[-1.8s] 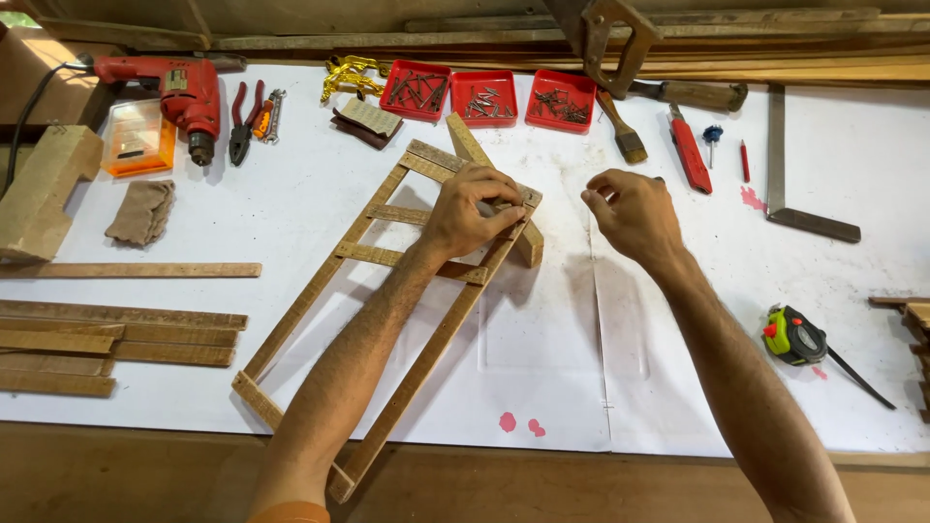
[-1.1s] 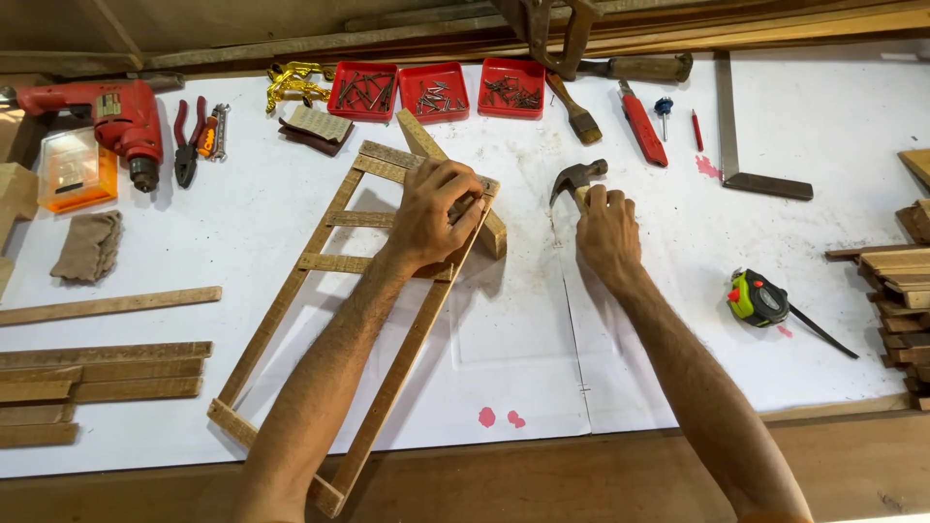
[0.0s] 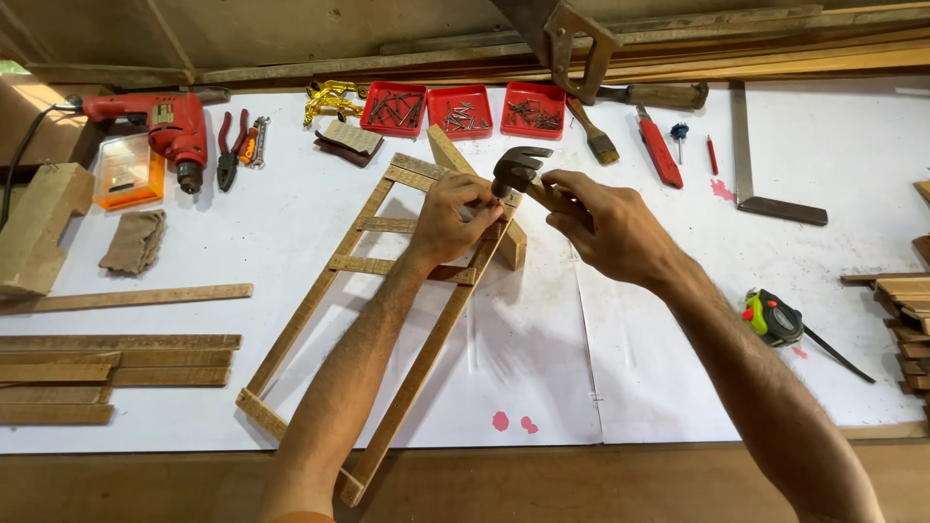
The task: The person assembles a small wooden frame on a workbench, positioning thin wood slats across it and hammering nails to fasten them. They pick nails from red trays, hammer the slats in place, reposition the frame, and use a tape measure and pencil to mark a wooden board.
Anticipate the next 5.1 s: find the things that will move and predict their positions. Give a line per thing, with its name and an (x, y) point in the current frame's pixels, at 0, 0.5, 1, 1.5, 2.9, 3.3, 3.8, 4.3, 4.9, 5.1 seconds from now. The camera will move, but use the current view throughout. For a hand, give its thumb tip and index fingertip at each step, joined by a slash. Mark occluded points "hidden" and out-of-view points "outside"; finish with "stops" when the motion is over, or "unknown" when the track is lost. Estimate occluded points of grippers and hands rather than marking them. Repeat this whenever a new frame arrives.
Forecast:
claw hammer with wooden handle: (581, 214) (590, 222) (594, 225) (599, 234) (591, 222) (586, 230) (581, 229) (582, 227) (580, 219) (594, 230)
left hand: (500, 211)/(491, 208) (504, 217)/(496, 213) (505, 217)/(500, 209) (495, 224)/(502, 201) (476, 227)/(489, 215) stops
right hand: (551, 222)/(547, 181) (548, 223)/(537, 192) (553, 224)/(543, 193) (567, 209)/(576, 181) (550, 221)/(543, 188) (537, 230)/(528, 203) (537, 226)/(530, 197) (538, 222)/(528, 196) (530, 211)/(522, 186) (532, 223)/(529, 209)

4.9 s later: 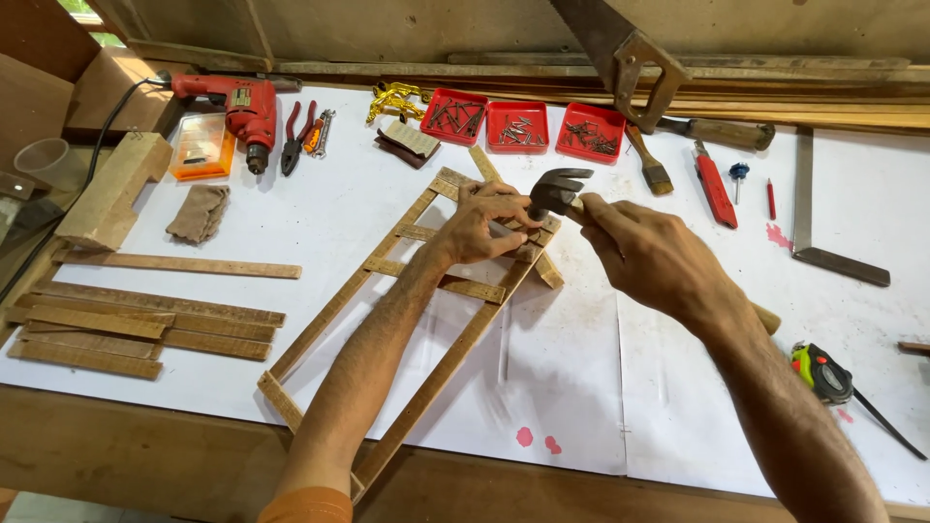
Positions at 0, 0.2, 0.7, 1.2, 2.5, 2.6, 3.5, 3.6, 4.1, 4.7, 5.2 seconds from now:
wooden slat frame: (408, 323) (408, 321) (407, 322) (406, 325) (401, 323) (401, 323) (407, 318) (411, 316) (433, 296) (425, 315) (417, 319)
claw hammer with wooden handle: (639, 244) (651, 257) (644, 259) (636, 258) (631, 262) (640, 264) (633, 270) (632, 271) (625, 268) stops
thick wooden support board: (516, 218) (516, 218) (516, 218) (516, 218) (516, 218) (516, 218) (516, 218) (516, 218) (537, 189) (526, 186) (521, 203)
left hand: (521, 244)/(533, 233) (520, 243)/(529, 231) (521, 242)/(531, 220) (520, 245)/(529, 220) (515, 243)/(528, 222) (517, 244)/(529, 222) (518, 243)/(535, 214) (522, 240)/(539, 213) (555, 228)/(559, 192) (534, 230)/(530, 189) (539, 232)/(536, 196)
right hand: (586, 231)/(580, 205) (586, 243)/(583, 229) (580, 245)/(578, 233) (573, 246)/(572, 231) (575, 249)/(575, 239) (575, 248)/(575, 245) (591, 251)/(593, 231) (589, 253)/(590, 233) (550, 266)/(558, 243) (538, 254)/(546, 239) (584, 259)/(599, 251)

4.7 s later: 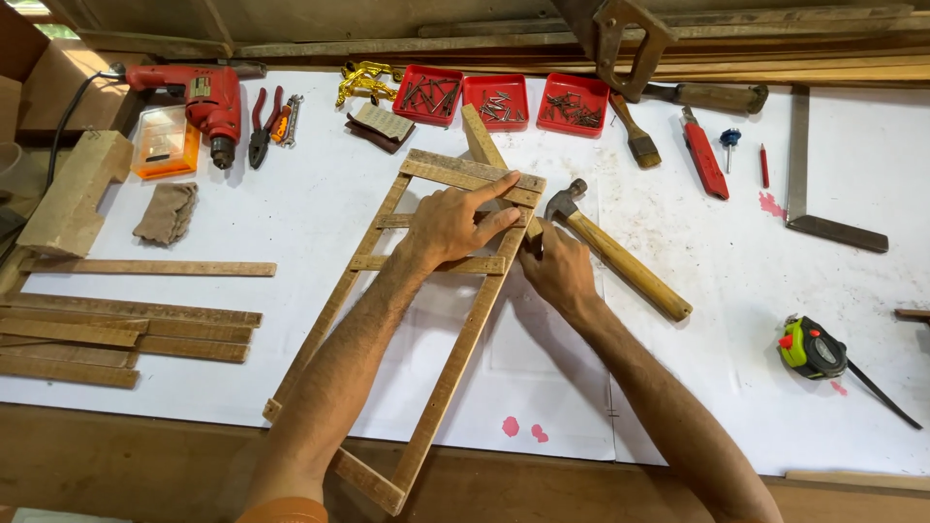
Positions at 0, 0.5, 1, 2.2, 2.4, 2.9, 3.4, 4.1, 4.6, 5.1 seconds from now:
wooden slat frame: (407, 317) (400, 320) (402, 317) (399, 321) (398, 319) (388, 313) (386, 317) (338, 251) (329, 222) (328, 214)
claw hammer with wooden handle: (613, 253) (611, 255) (599, 216) (625, 229) (634, 215) (626, 244) (616, 251) stops
thick wooden support board: (503, 177) (498, 198) (498, 198) (498, 198) (498, 198) (498, 198) (498, 198) (508, 208) (494, 230) (495, 241)
left hand: (517, 221)/(512, 176) (523, 223)/(518, 183) (520, 224)/(515, 182) (524, 227)/(519, 184) (519, 228)/(516, 184) (499, 233)/(501, 187) (488, 196)/(467, 167) (494, 225)/(491, 187) (454, 267)/(447, 246) (452, 240)/(436, 183)
right hand: (525, 243)/(533, 227) (574, 245)/(590, 234) (568, 189)/(584, 195) (577, 200)/(580, 201) (591, 183)/(598, 175) (576, 231)/(588, 213) (560, 229)/(567, 208) (525, 244)/(534, 209) (539, 265)/(537, 229) (532, 271)/(531, 234)

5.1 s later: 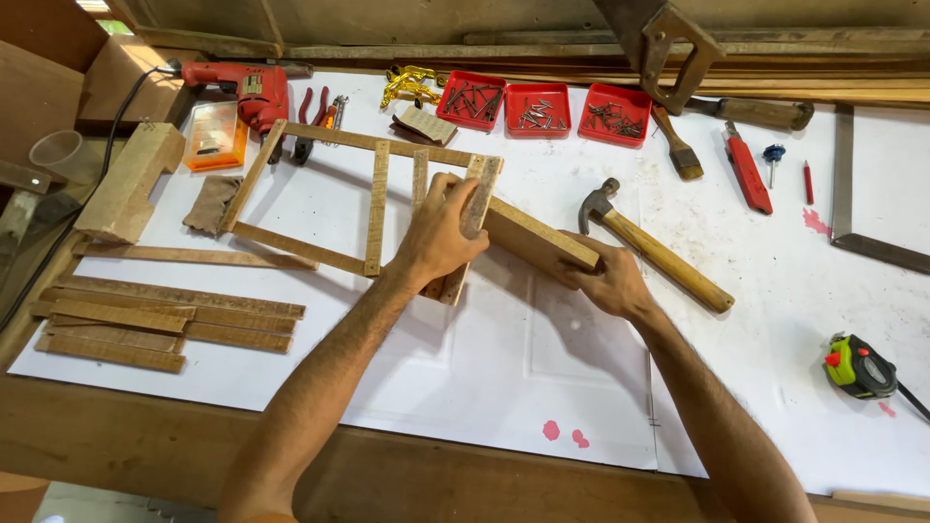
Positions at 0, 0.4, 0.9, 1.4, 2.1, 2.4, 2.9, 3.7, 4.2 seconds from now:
wooden slat frame: (363, 208) (388, 205) (385, 211) (372, 242) (381, 238) (377, 238) (382, 238) stops
left hand: (485, 236)/(472, 180) (488, 253)/(493, 202) (486, 258)/(484, 204) (506, 243)/(484, 198) (516, 235)/(496, 198) (517, 232)/(495, 195) (532, 234)/(514, 201) (603, 152)/(601, 134) (588, 131)/(589, 124)
right hand: (563, 270)/(563, 234) (573, 275)/(576, 239) (575, 273)/(579, 239) (545, 278)/(555, 244) (550, 279)/(560, 246) (542, 283)/(551, 243) (566, 242)/(569, 215) (618, 142)/(618, 130) (636, 131)/(628, 127)

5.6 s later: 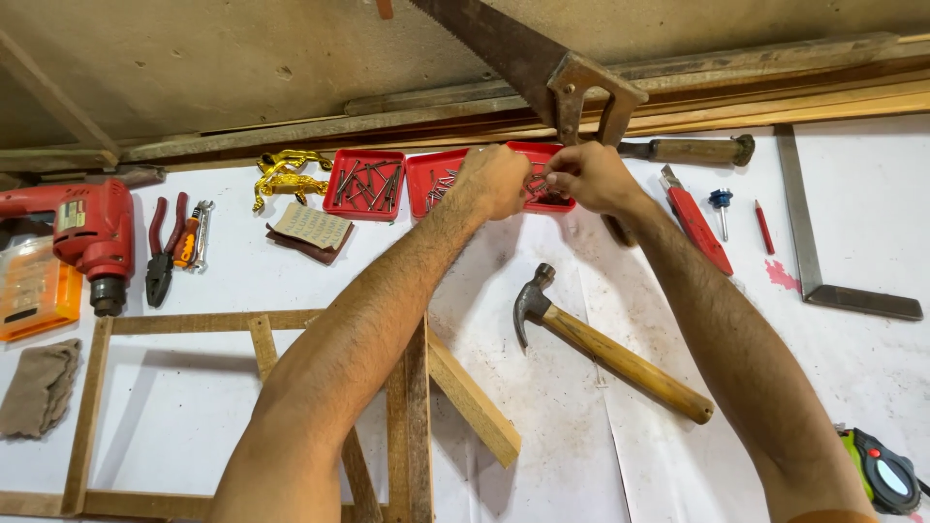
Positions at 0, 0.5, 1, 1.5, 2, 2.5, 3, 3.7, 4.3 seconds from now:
claw hammer with wooden handle: (610, 353) (610, 353) (596, 331) (540, 380) (493, 396) (470, 411) (464, 400) (453, 390) (483, 366)
small metal nail: hidden (550, 240) (457, 310) (378, 309) (378, 323) (375, 330) (373, 332) (368, 333) (384, 321)
left hand: (521, 199)/(515, 192) (537, 229)/(534, 226) (462, 294)/(451, 287) (387, 291)/(385, 281) (389, 307)/(382, 292) (389, 310)/(385, 295) (387, 313)/(376, 307) (385, 318)/(378, 308) (373, 331)/(381, 305)
right hand: (548, 179)/(549, 174) (553, 246)/(566, 246) (557, 327)/(566, 311) (503, 345)/(511, 349) (452, 356)/(466, 359) (423, 388)/(429, 342) (418, 373)/(428, 338) (413, 364)/(428, 332) (429, 354)/(460, 308)

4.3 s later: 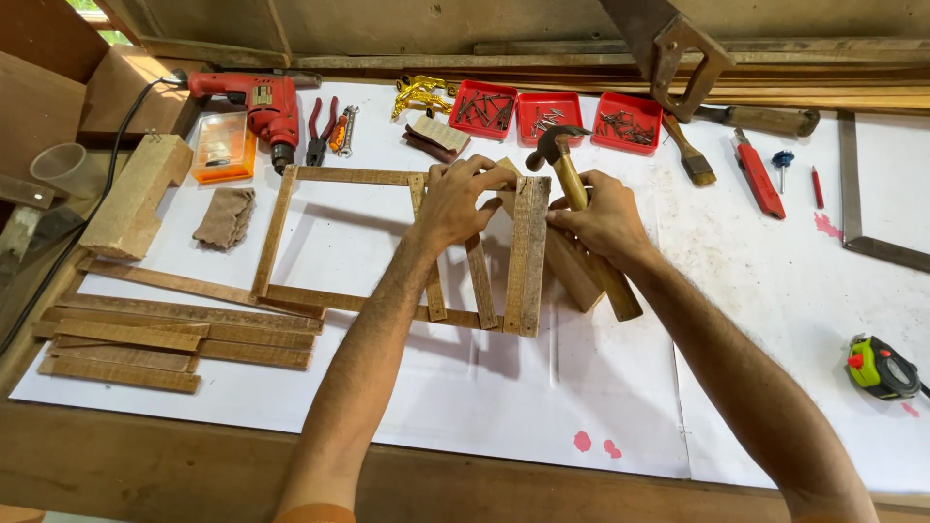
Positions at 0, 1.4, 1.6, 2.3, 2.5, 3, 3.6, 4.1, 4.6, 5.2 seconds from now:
wooden slat frame: (407, 247) (395, 246) (392, 246) (395, 246) (393, 245) (390, 247) (400, 259) (401, 262) (400, 265) (411, 264)
left hand: (501, 205)/(514, 182) (500, 186)/(518, 174) (497, 187)/(517, 176) (496, 187)/(513, 174) (492, 186)/(511, 177) (492, 190)/(513, 176) (502, 195)/(516, 177) stops
right hand: (548, 215)/(572, 192) (569, 185)/(574, 168) (565, 191)/(567, 194) (563, 182)/(561, 179) (561, 188)/(561, 193) (566, 193)/(567, 200) (569, 198)/(574, 191) (587, 182)/(577, 188) (582, 193)/(569, 198) (586, 195)/(572, 201)

